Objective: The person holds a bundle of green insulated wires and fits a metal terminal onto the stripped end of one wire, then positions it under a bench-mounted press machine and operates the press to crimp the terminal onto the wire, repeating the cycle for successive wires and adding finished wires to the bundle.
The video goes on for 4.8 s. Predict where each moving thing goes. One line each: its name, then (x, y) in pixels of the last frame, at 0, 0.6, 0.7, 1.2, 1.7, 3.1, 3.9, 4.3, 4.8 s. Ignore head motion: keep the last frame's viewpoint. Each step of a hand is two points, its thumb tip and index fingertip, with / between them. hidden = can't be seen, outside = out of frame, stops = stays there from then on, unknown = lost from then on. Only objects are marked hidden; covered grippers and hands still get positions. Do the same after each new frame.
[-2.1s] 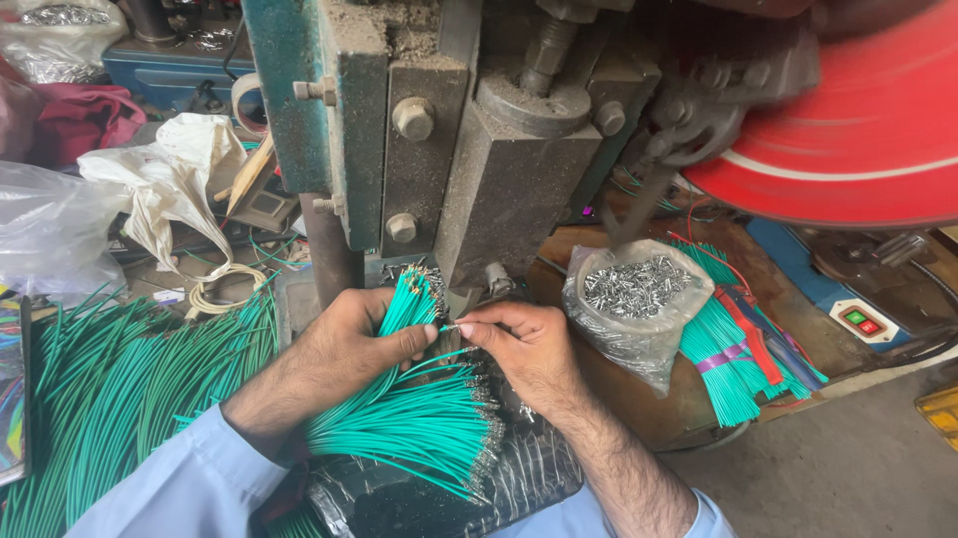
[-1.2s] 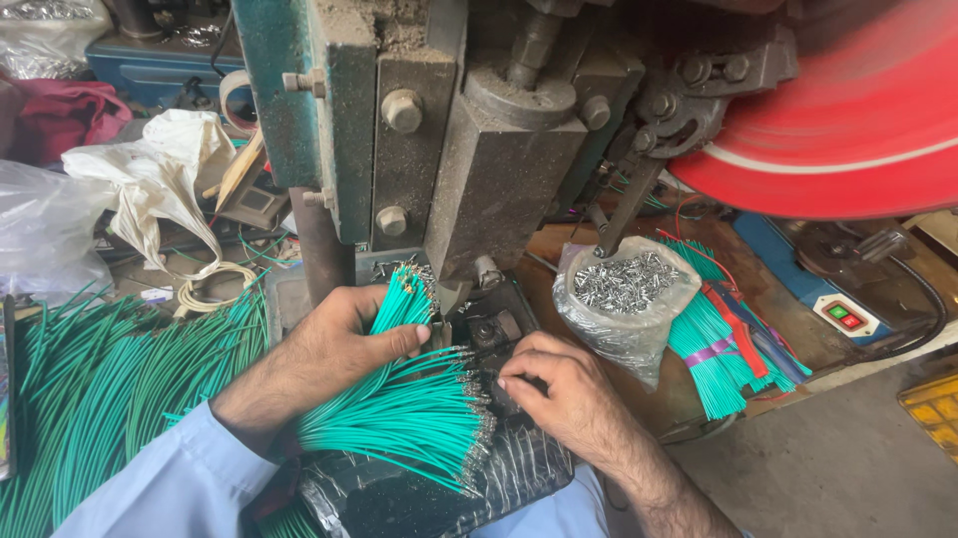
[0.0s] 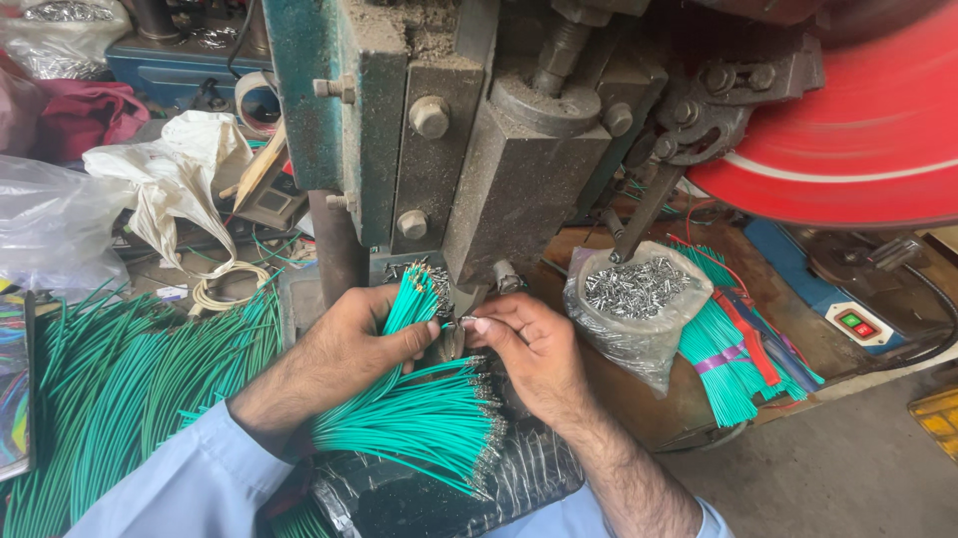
small metal terminal: hidden hidden hidden hidden hidden (528, 393) (464, 320) (457, 324) (457, 325)
right hand: (480, 326)/(474, 316) (472, 328)/(464, 321) (471, 328)/(463, 321) (470, 326)/(463, 320) (470, 327)/(464, 324) (535, 384)/(539, 382) (477, 321)/(472, 317) (470, 326)/(465, 320) (469, 327)/(465, 325)

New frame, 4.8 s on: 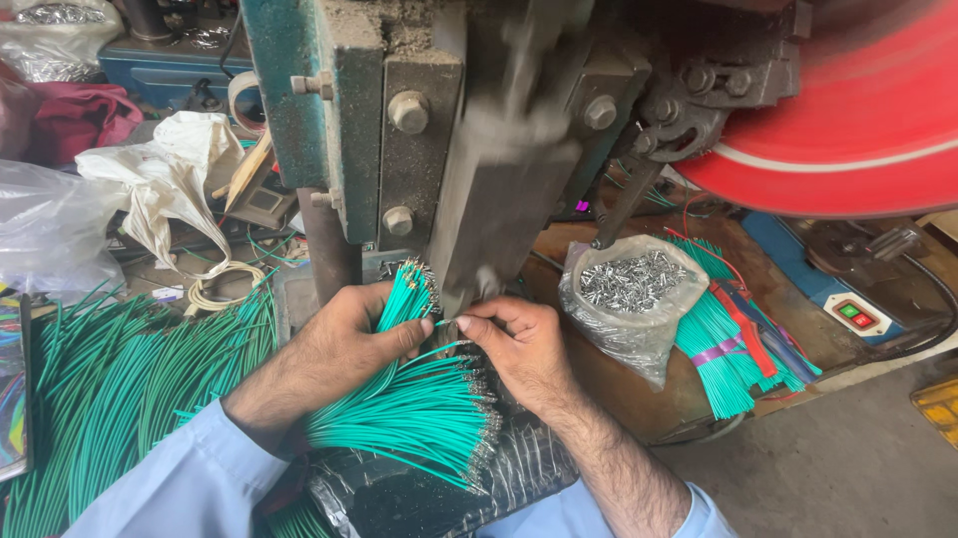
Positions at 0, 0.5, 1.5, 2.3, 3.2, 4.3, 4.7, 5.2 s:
small metal terminal: hidden hidden (511, 346) (477, 323) (469, 317) (474, 339) hidden hidden
right hand: (464, 324)/(460, 322) (530, 366)/(523, 354) (520, 344)/(514, 340) (491, 332)/(483, 320) (487, 320)/(481, 309) (491, 343)/(480, 331) (514, 385)/(514, 376) (513, 324)/(509, 315)

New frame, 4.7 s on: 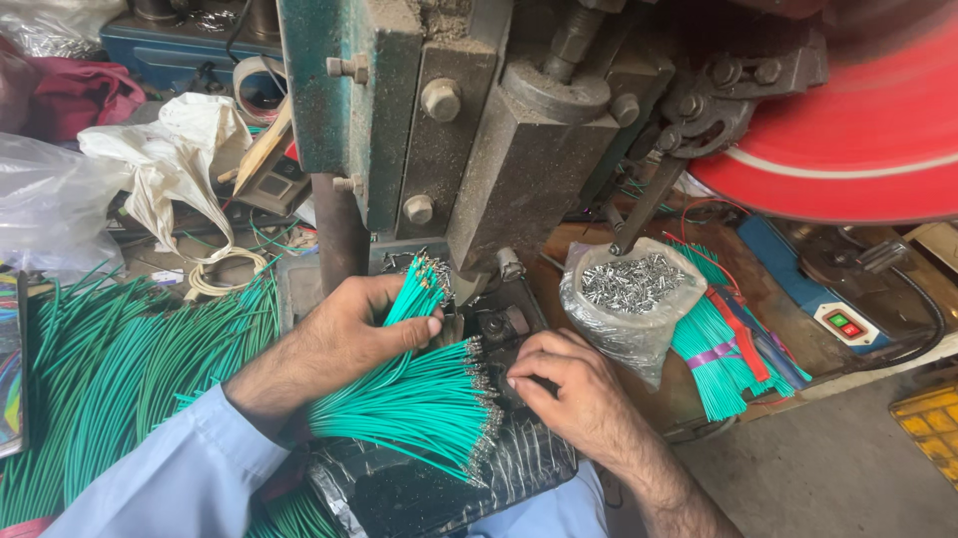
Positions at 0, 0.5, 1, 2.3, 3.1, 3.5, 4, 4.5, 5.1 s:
small metal terminal: hidden (500, 319) (459, 314) hidden hidden hidden hidden hidden hidden
small metal terminal: hidden hidden hidden (522, 387) (478, 313) (473, 310) (468, 312) (467, 314) (473, 323)
right hand: (515, 381)/(515, 372) (516, 320)/(511, 311) (471, 317)/(466, 310) (528, 386)/(530, 380) (494, 312)/(486, 298) (488, 314)/(482, 307) (480, 316)/(476, 310) (477, 322)/(472, 313) (481, 329)/(479, 317)

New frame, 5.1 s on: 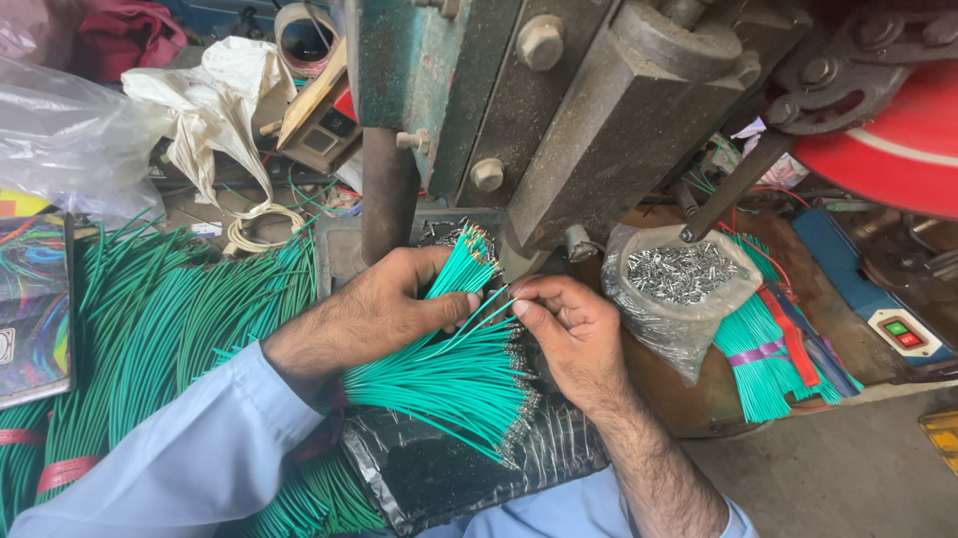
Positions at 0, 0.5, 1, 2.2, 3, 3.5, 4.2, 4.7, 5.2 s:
bundle of green wires: (440, 369) (440, 369) (439, 366) (439, 369) (436, 368) (437, 368) (436, 368) (425, 368) (393, 356)
left hand: (479, 304)/(485, 303) (482, 337)/(484, 299) (463, 322)/(474, 300) (480, 309)/(486, 304) (466, 296)/(474, 298) (470, 295)/(475, 301) (469, 296)/(473, 297) (448, 295)/(445, 299) (406, 290)/(411, 277)
right hand: (520, 308)/(518, 295) (517, 308)/(514, 293) (516, 332)/(518, 308) (532, 292)/(527, 279) (514, 297)/(507, 285) (512, 297)/(505, 285) (509, 295)/(504, 287) (534, 362)/(536, 339) outside/(628, 528)

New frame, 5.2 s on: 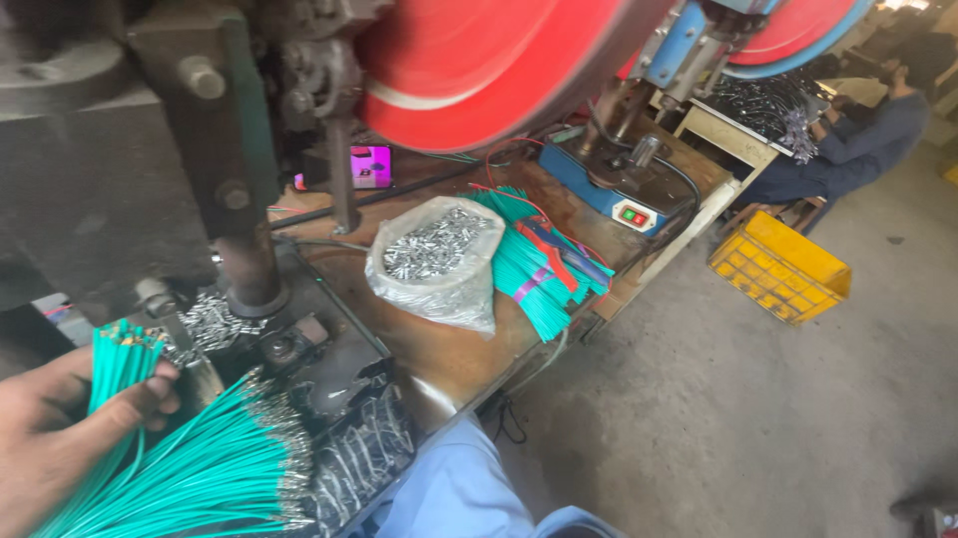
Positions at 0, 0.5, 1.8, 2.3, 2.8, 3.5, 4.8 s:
bundle of green wires: (172, 471) (135, 462) (90, 469) (128, 464) (168, 457) (171, 479) (179, 475)
left hand: (153, 392)/(159, 374) (103, 385)/(106, 386) (83, 350)/(88, 376) (107, 373)/(113, 375) (155, 379)/(164, 368) (182, 394)/(194, 406) (196, 377)/(213, 379)

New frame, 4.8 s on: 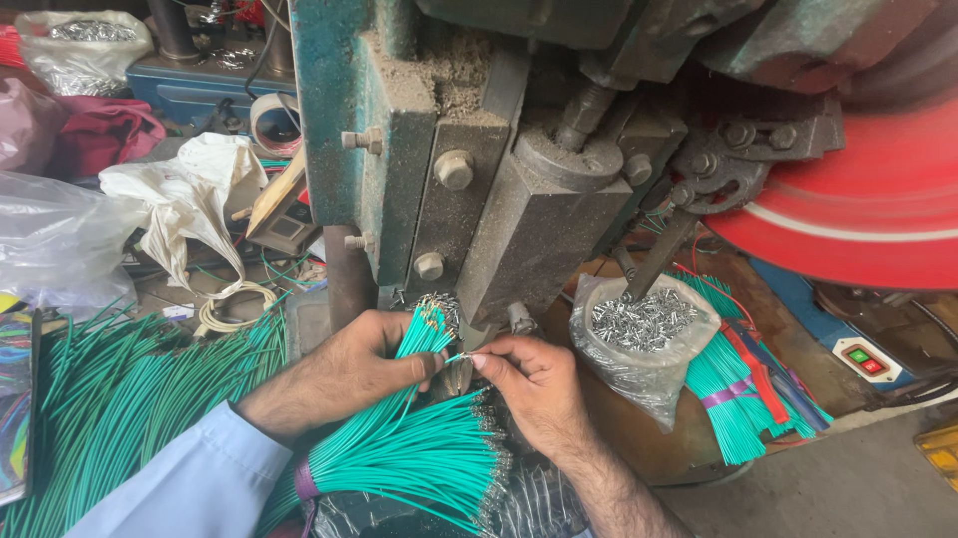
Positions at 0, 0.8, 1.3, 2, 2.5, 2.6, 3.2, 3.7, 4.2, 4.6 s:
small metal terminal: (469, 356) (483, 376) stops
pinch of metal terminals: hidden hidden (646, 324) (526, 432) (545, 409) (543, 415) (548, 421) (535, 437) stops
right hand: (479, 362)/(473, 357) (529, 375)/(520, 363) (647, 329)/(642, 314) (542, 430)/(538, 426) (556, 410)/(536, 398) (557, 415)/(539, 406) (561, 431)/(549, 401) (570, 426)/(561, 404) (531, 427)/(535, 410) (539, 424)/(541, 415)

